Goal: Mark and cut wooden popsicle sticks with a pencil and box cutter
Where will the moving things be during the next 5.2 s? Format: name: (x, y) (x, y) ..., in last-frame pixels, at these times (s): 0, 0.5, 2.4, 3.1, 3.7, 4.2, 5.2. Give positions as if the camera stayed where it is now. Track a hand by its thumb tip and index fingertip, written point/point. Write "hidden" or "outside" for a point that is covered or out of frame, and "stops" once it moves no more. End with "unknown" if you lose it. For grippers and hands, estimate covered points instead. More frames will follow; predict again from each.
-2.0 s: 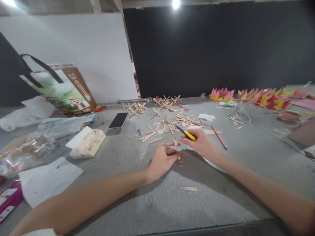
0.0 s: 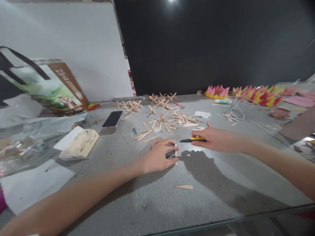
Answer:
yellow and black box cutter: (197, 139) (189, 145) (189, 141) (184, 135) (184, 135) (182, 137) (186, 137)
left hand: (179, 160)/(180, 151) (178, 161)/(181, 149) (182, 163)/(181, 146) (183, 162)/(178, 148) (182, 161)/(177, 146) (182, 161)/(177, 141) (181, 158)/(175, 142)
right hand: (192, 142)/(199, 145) (187, 148)/(196, 151) (194, 145)/(182, 148) (184, 140)/(179, 146) (184, 139)/(180, 145) (182, 141)/(189, 141) (184, 141)/(188, 144)

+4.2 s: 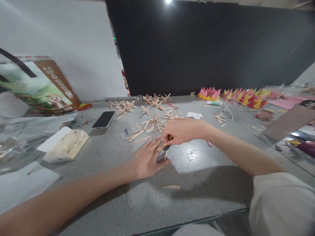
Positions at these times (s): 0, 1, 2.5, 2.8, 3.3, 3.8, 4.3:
left hand: (171, 161)/(167, 141) (170, 158)/(165, 142) (171, 163)/(170, 146) (172, 163)/(172, 145) (172, 163)/(171, 145) (167, 162)/(170, 148) (160, 162)/(167, 151)

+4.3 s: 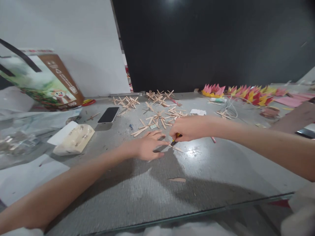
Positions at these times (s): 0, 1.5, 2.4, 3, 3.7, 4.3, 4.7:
wooden popsicle stick: (176, 149) (170, 152) (169, 149) (171, 150) (168, 152) (174, 151) (169, 149)
left hand: (166, 156)/(172, 146) (154, 141)/(169, 142) (154, 151)/(167, 157) (156, 145)/(173, 144) (151, 148)/(162, 156) (154, 142)/(167, 147) (151, 152)/(167, 160)

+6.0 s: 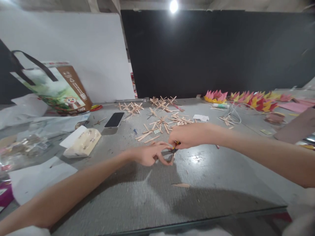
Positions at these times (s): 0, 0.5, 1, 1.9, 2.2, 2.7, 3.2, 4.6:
yellow and black box cutter: (177, 143) (178, 142) (180, 141) (193, 133) (194, 147) (187, 146) (188, 147) (191, 149)
wooden popsicle stick: (173, 157) (172, 157) (170, 155) (169, 142) (168, 133) (171, 136) stops
left hand: (155, 159)/(168, 168) (173, 165)/(176, 145) (174, 167)/(176, 143) (173, 154)/(174, 136) (176, 140)/(170, 124) (179, 143)/(174, 130) (177, 143)/(175, 132) (178, 141)/(177, 131)
right hand: (181, 145)/(184, 148) (180, 146)/(185, 147) (177, 145)/(179, 147) (188, 132)/(191, 137) (182, 139)/(186, 144) (179, 141)/(181, 147) (181, 143)/(180, 148) (177, 140)/(181, 147)

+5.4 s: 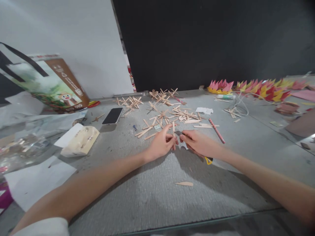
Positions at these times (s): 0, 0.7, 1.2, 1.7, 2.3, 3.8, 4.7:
yellow and black box cutter: (193, 147) (193, 148) (194, 148) (192, 146) (191, 136) (191, 144) (196, 144)
left hand: (179, 137)/(177, 127) (179, 137)/(177, 128) (181, 137)/(177, 128) (181, 136)/(177, 128) (182, 143)/(177, 124) (178, 139)/(176, 123) (181, 139)/(176, 124)
right hand: (181, 136)/(186, 144) (179, 137)/(184, 144) (178, 136)/(182, 143) (178, 136)/(184, 143) (178, 133)/(185, 136) (182, 137)/(180, 140) (180, 136)/(185, 143)

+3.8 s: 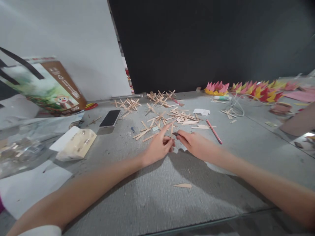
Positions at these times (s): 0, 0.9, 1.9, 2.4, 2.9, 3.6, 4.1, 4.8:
left hand: (176, 140)/(174, 124) (179, 141)/(174, 125) (177, 140)/(175, 127) (173, 142)/(175, 127) (173, 142)/(176, 128) (173, 142)/(176, 126) (175, 140)/(176, 126) (177, 138)/(173, 139)

